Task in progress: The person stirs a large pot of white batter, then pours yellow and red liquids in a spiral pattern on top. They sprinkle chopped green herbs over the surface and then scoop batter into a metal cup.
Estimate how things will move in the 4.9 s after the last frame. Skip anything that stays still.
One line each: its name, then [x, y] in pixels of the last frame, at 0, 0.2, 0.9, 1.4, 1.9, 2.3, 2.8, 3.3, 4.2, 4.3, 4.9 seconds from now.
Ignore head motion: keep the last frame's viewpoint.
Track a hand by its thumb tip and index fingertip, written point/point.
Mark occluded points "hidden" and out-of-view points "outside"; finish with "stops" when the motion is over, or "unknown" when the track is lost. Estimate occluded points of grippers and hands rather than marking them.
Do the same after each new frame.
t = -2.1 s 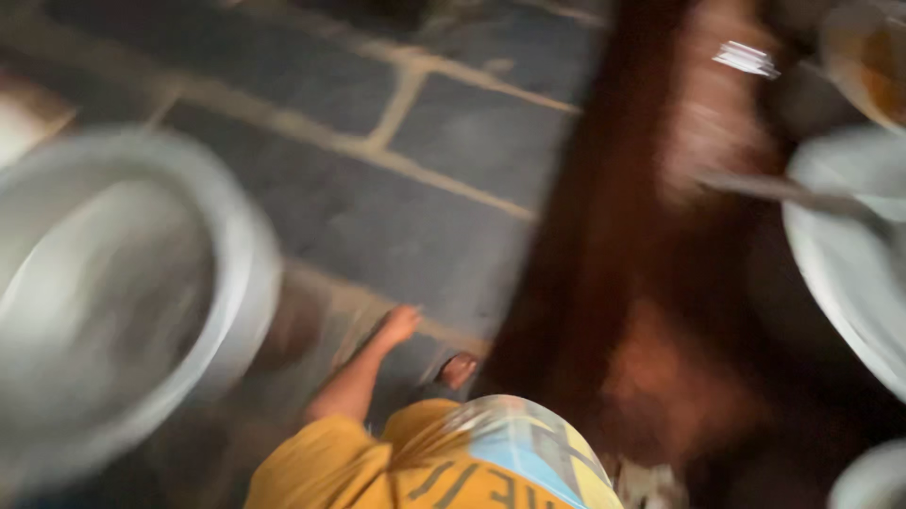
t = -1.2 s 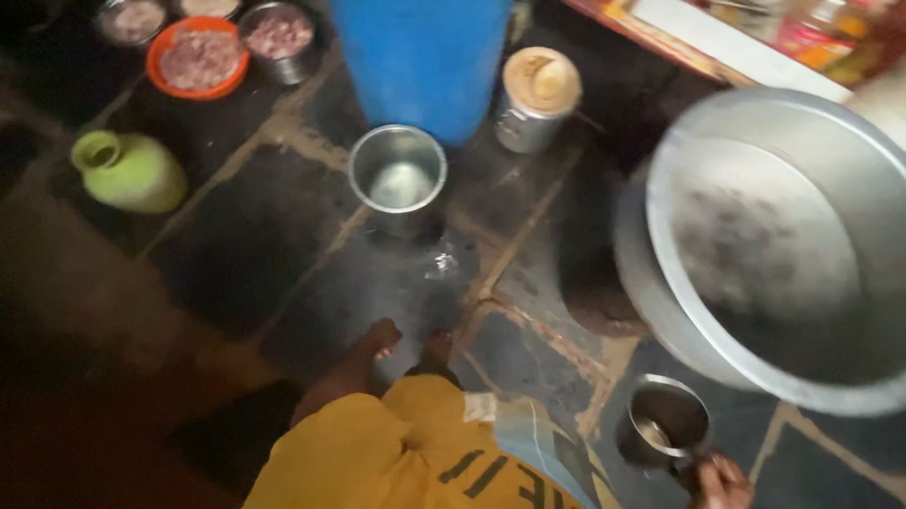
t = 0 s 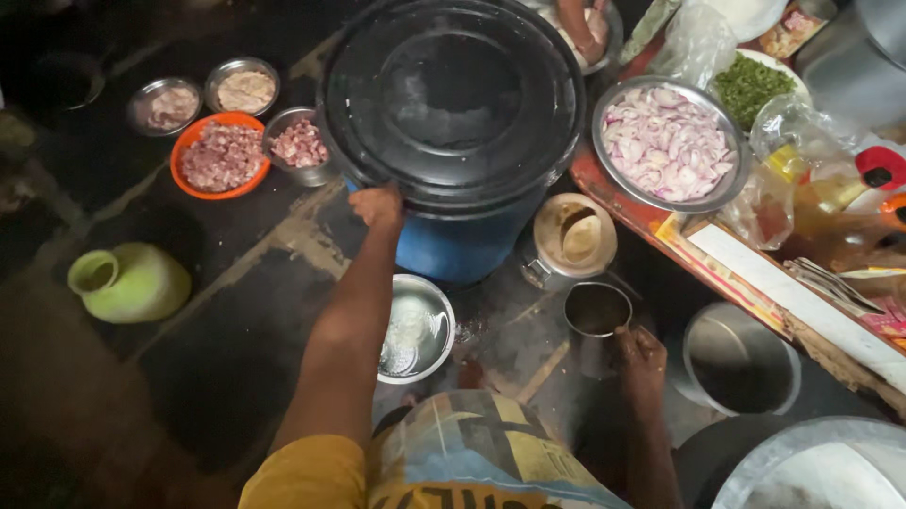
steel mug with handle: [597, 325] [597, 311] [576, 328] [576, 159] [510, 161] [465, 183] [455, 157] [518, 141] [591, 289] [598, 308] [608, 395]
large black plastic drum lid: [452, 102] [449, 96] [438, 85] [342, 36] [217, 18] [199, 45] [234, 63] [310, 48] [429, 90] [419, 90] [420, 92]
left hand: [391, 181]/[359, 200] [393, 181]/[358, 192] [381, 147]/[376, 144] [259, 132]/[260, 111] [174, 253]/[151, 231] [209, 298]/[171, 287] [206, 275]/[182, 253] [256, 199]/[247, 175] [381, 172]/[383, 168] [377, 169]/[381, 168] [372, 160]/[378, 179]
right hand: [621, 330]/[626, 351] [619, 313]/[624, 334] [608, 330]/[604, 346] [624, 172]/[624, 190] [463, 172]/[467, 172] [423, 200]/[424, 199] [481, 140]/[485, 146] [564, 130]/[561, 134] [655, 318]/[649, 326] [655, 344]/[648, 351] [651, 456]/[647, 460]

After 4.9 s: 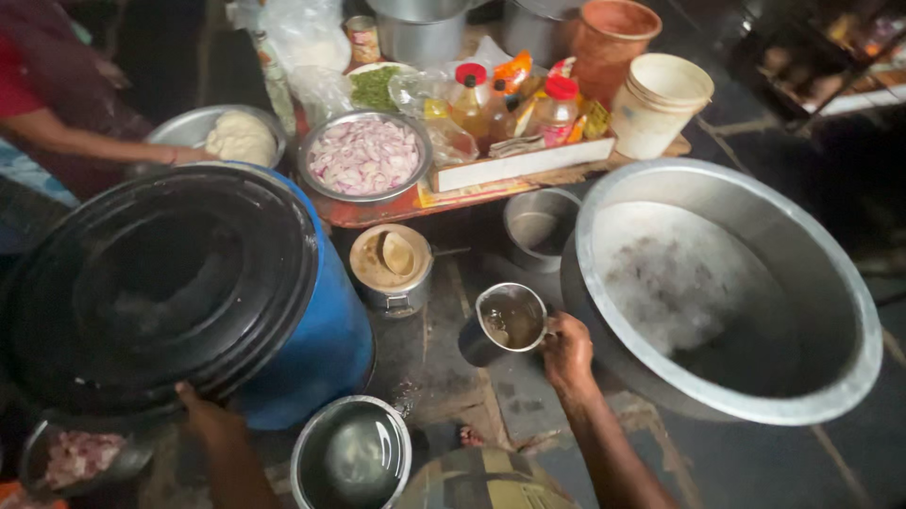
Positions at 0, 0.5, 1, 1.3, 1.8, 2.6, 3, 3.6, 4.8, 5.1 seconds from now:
steel mug with handle: [503, 324] [637, 468] outside outside outside outside outside outside outside outside
large black plastic drum lid: [156, 290] [258, 286] hidden hidden hidden hidden hidden hidden hidden hidden
left hand: [172, 378]/[196, 386] [452, 408]/[452, 411] outside outside outside outside outside outside outside outside
right hand: [555, 326]/[556, 330] outside outside outside outside outside outside outside outside outside

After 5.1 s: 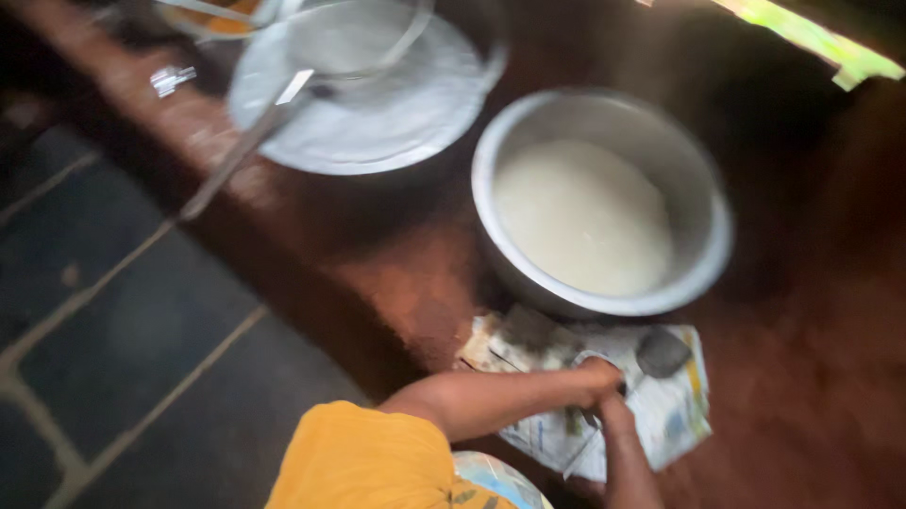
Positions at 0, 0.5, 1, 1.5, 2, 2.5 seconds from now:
left hand: [610, 401]/[604, 395] [624, 403]/[617, 399] [638, 393]/[641, 391] [513, 288]/[527, 271] [338, 240]/[349, 222] [154, 322]/[150, 316]
right hand: [591, 382]/[593, 372] [590, 382]/[599, 377] [618, 376]/[627, 377] [568, 279]/[584, 278] [470, 195]/[477, 188] [459, 176]/[466, 168]

